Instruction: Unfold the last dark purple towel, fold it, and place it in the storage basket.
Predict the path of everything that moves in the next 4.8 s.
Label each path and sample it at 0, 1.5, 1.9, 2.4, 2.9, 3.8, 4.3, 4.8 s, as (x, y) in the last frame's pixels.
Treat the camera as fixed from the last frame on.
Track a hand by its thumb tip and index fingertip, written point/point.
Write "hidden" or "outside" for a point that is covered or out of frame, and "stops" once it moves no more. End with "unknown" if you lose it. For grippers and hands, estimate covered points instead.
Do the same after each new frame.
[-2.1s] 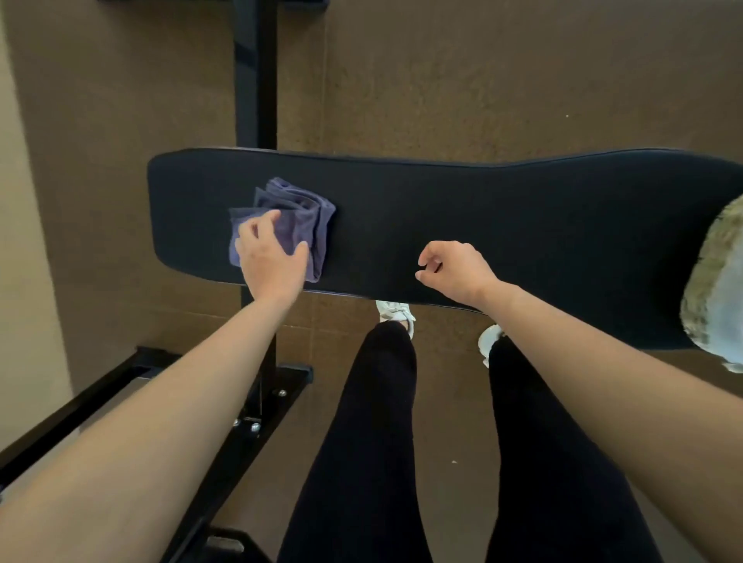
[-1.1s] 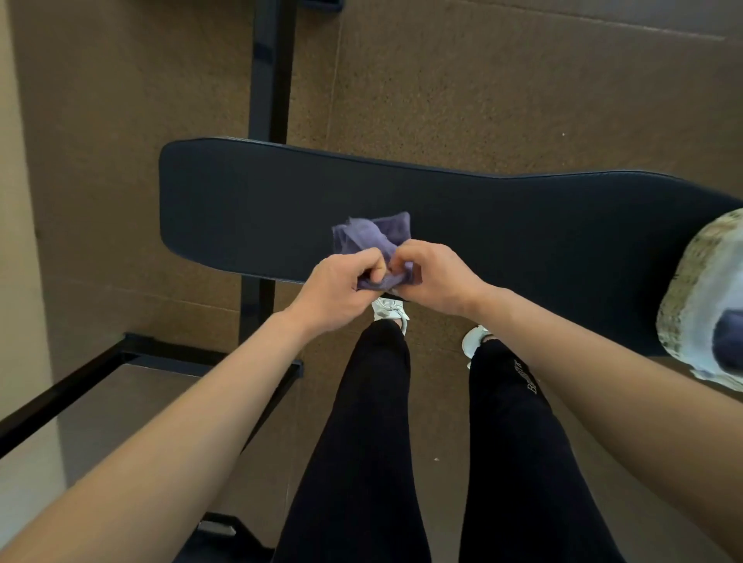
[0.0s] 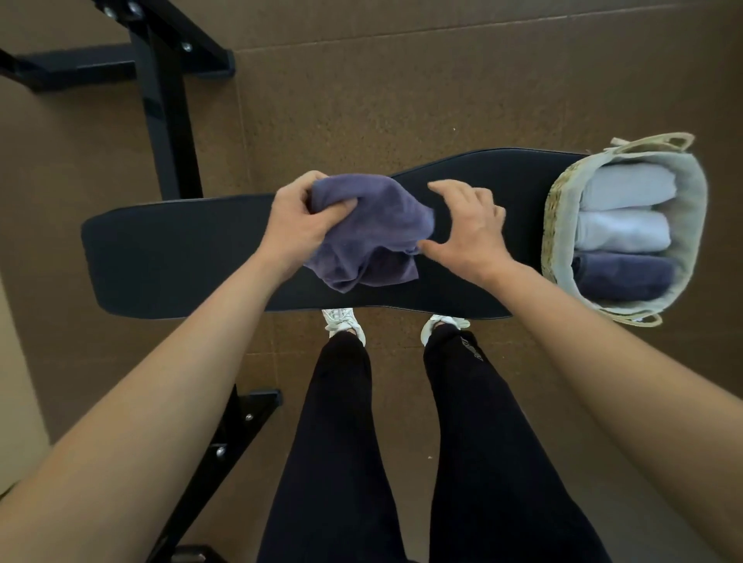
dark purple towel: (367, 230) (361, 221) (353, 161) (361, 191) (324, 112) (376, 256) (384, 258) (349, 245)
left hand: (350, 204)/(340, 203) (360, 233)/(346, 225) (297, 160)/(267, 164) (251, 189)/(264, 184) (186, 101)/(179, 67) (294, 308)/(278, 291) (267, 268)/(264, 245) (216, 209)/(218, 200)
right hand: (420, 242)/(432, 188) (374, 220)/(382, 211) (438, 85)/(436, 90) (456, 193)/(469, 209) (500, 76)/(509, 91) (434, 301)/(442, 280) (403, 286)/(405, 235) (384, 255)/(388, 204)

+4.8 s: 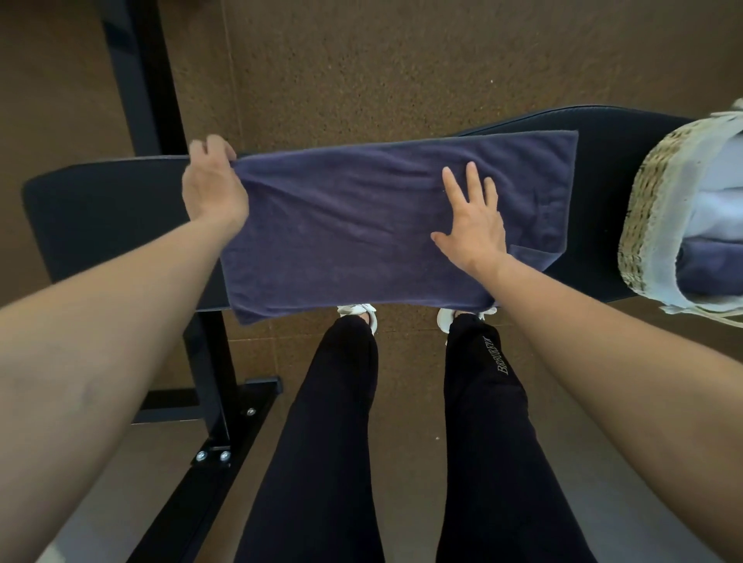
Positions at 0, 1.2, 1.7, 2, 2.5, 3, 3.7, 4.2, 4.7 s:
dark purple towel: (395, 223) (383, 224) (383, 224) (383, 224) (388, 219) (430, 217) (369, 237) (350, 238) (347, 233)
left hand: (224, 171)/(226, 158) (517, 276)/(515, 261) (551, 295)/(546, 287) (576, 270)/(549, 273) (556, 276)/(554, 270) (565, 281)/(564, 273) (380, 322)/(380, 321) (292, 320)/(300, 318) (277, 310)/(287, 315)
right hand: (439, 236)/(451, 172) (570, 256)/(575, 246) (577, 232)/(580, 222) (574, 182)/(585, 167) (584, 156)/(589, 156) (631, 148)/(643, 147) (402, 156)/(400, 138) (289, 157)/(287, 126) (269, 147)/(268, 153)

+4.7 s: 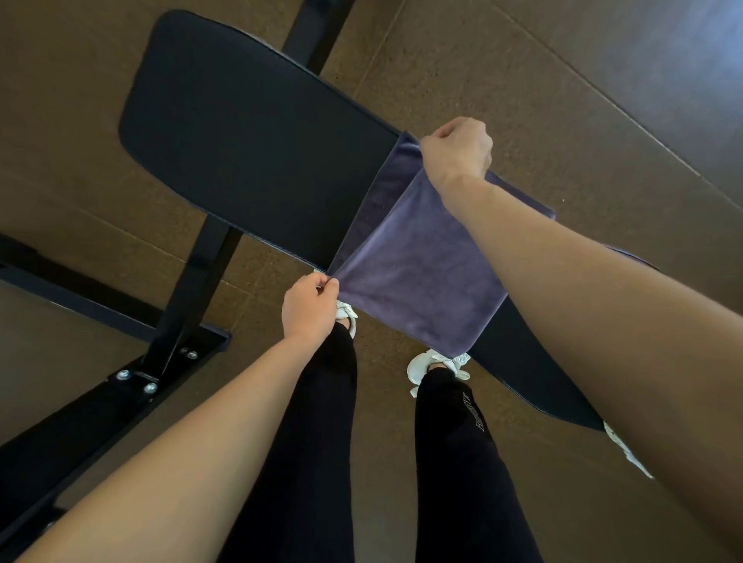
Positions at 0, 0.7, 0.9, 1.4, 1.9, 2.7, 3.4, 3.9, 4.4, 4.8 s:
dark purple towel: (424, 250) (430, 239) (430, 240) (433, 245) (434, 259) (464, 274) (460, 259) (457, 257) (452, 259) (424, 251)
left hand: (330, 280)/(334, 289) (337, 274)/(310, 267) (332, 278)/(324, 280) (344, 298)/(344, 298) (364, 321)/(360, 320) (384, 346)/(397, 317) (402, 215)/(398, 216) (454, 292)/(472, 236) (453, 292)/(471, 237) (394, 281)/(390, 243)
right hand: (437, 143)/(430, 146) (460, 234)/(479, 209) (456, 297)/(482, 258) (474, 326)/(503, 317) (493, 358)/(501, 366) (548, 349)/(553, 325) (566, 240)/(564, 239) (523, 290)/(548, 288) (520, 291)/(532, 263) (458, 275)/(469, 238)

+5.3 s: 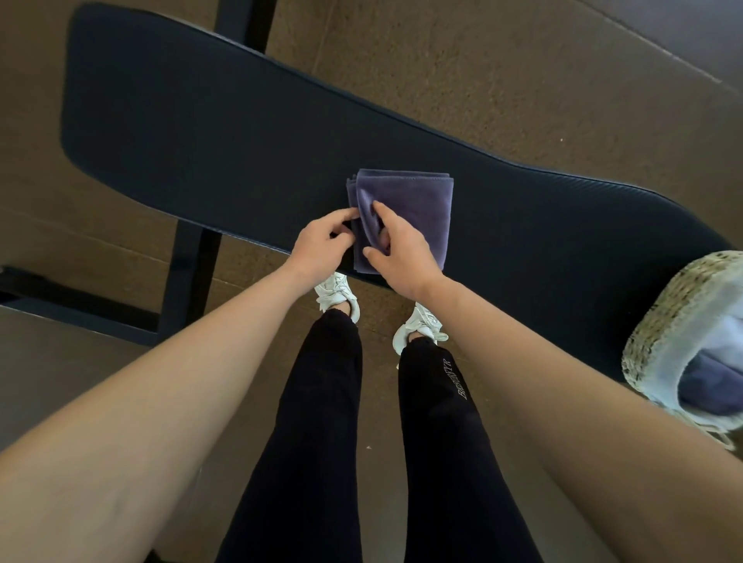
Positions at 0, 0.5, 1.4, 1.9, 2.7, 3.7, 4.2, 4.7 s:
dark purple towel: (402, 221) (400, 223) (395, 221) (394, 229) (451, 267) outside outside outside
left hand: (348, 235)/(361, 211) (387, 247)/(386, 208) (357, 222)/(364, 196) (377, 212)/(367, 181) (419, 256)/(418, 243) outside (730, 344)/outside (709, 380)/(738, 333)
right hand: (368, 249)/(374, 202) (426, 248)/(461, 220) (442, 259)/(425, 228) (407, 258)/(409, 241) (467, 283)/(484, 252) outside outside (715, 396)/outside

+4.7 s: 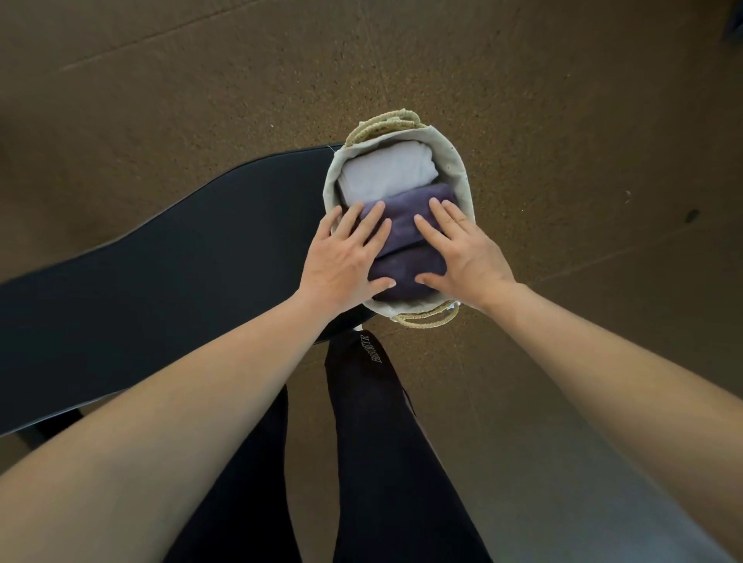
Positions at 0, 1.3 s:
left hand: (390, 278)/(382, 221) (359, 250)/(366, 221)

